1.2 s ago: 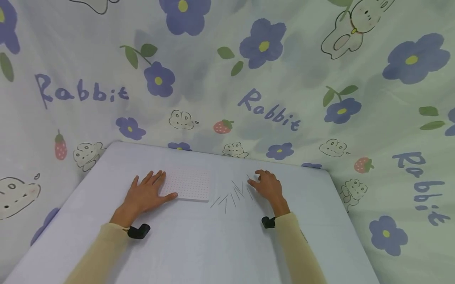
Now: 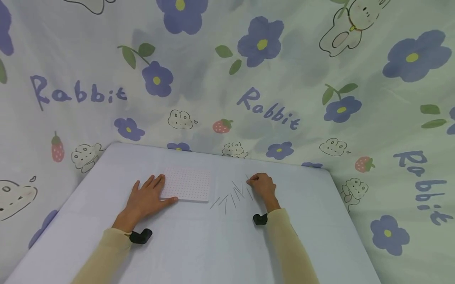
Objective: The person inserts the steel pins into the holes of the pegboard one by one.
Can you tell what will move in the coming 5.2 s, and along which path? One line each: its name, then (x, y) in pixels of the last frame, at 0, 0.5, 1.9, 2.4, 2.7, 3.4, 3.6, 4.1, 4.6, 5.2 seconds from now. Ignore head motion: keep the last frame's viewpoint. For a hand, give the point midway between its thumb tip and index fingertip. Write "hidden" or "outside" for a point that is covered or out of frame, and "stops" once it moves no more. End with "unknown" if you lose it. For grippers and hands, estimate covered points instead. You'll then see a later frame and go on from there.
thin steel pin: (248, 179) (246, 181) (210, 165) (204, 169) (201, 172) (199, 174) stops
right hand: (242, 182) (242, 183) (201, 163) (196, 168) (193, 171) (191, 175) (191, 175) (190, 177) (191, 177) (216, 166)

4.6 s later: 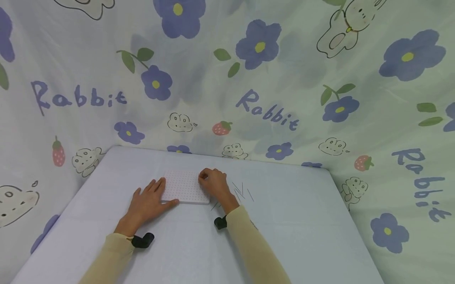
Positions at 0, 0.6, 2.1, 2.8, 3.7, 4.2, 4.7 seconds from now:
thin steel pin: (250, 195) hidden (251, 198) (250, 198) (250, 197) (249, 196) (238, 181)
right hand: (191, 179) (217, 168) (242, 195) (242, 196) (242, 196) (242, 195) (231, 181)

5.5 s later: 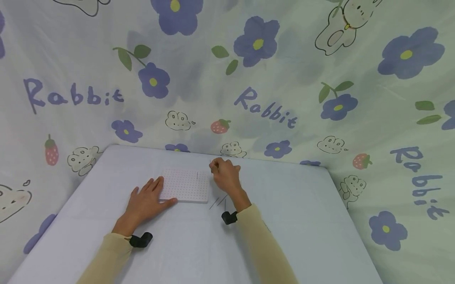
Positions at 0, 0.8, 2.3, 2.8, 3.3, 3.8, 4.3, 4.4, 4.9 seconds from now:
thin steel pin: (210, 168) (204, 175) stops
right hand: (203, 166) (197, 174) (202, 174) (216, 172) (229, 173) (237, 177) (236, 183) stops

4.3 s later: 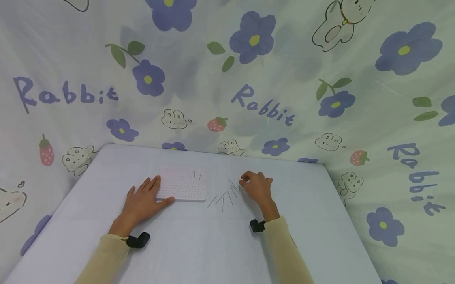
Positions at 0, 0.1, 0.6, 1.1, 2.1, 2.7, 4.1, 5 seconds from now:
thin steel pin: (239, 186) (239, 186) (238, 185) (238, 186) (241, 184) (240, 186) (239, 181) (218, 175)
right hand: (233, 181) (233, 182) (231, 184) (232, 184) (235, 186) (235, 187) (233, 183) (211, 175)

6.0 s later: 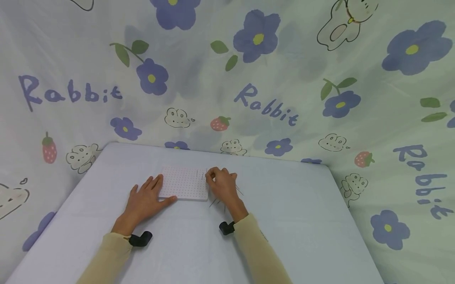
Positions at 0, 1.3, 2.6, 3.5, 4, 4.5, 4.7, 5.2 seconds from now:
right hand: (199, 175) (195, 181) (205, 181) (231, 185) stops

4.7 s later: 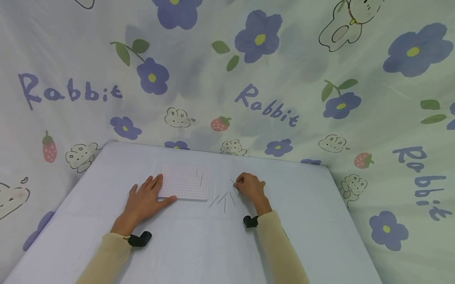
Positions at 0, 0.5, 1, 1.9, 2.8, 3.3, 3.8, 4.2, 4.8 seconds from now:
thin steel pin: (235, 184) (234, 183) (235, 183) (233, 184) (229, 173) (223, 168) (215, 168) (212, 168) (209, 172)
right hand: (228, 185) (228, 185) (229, 186) (231, 186) (223, 177) (216, 171) (207, 170) (203, 170) (202, 171)

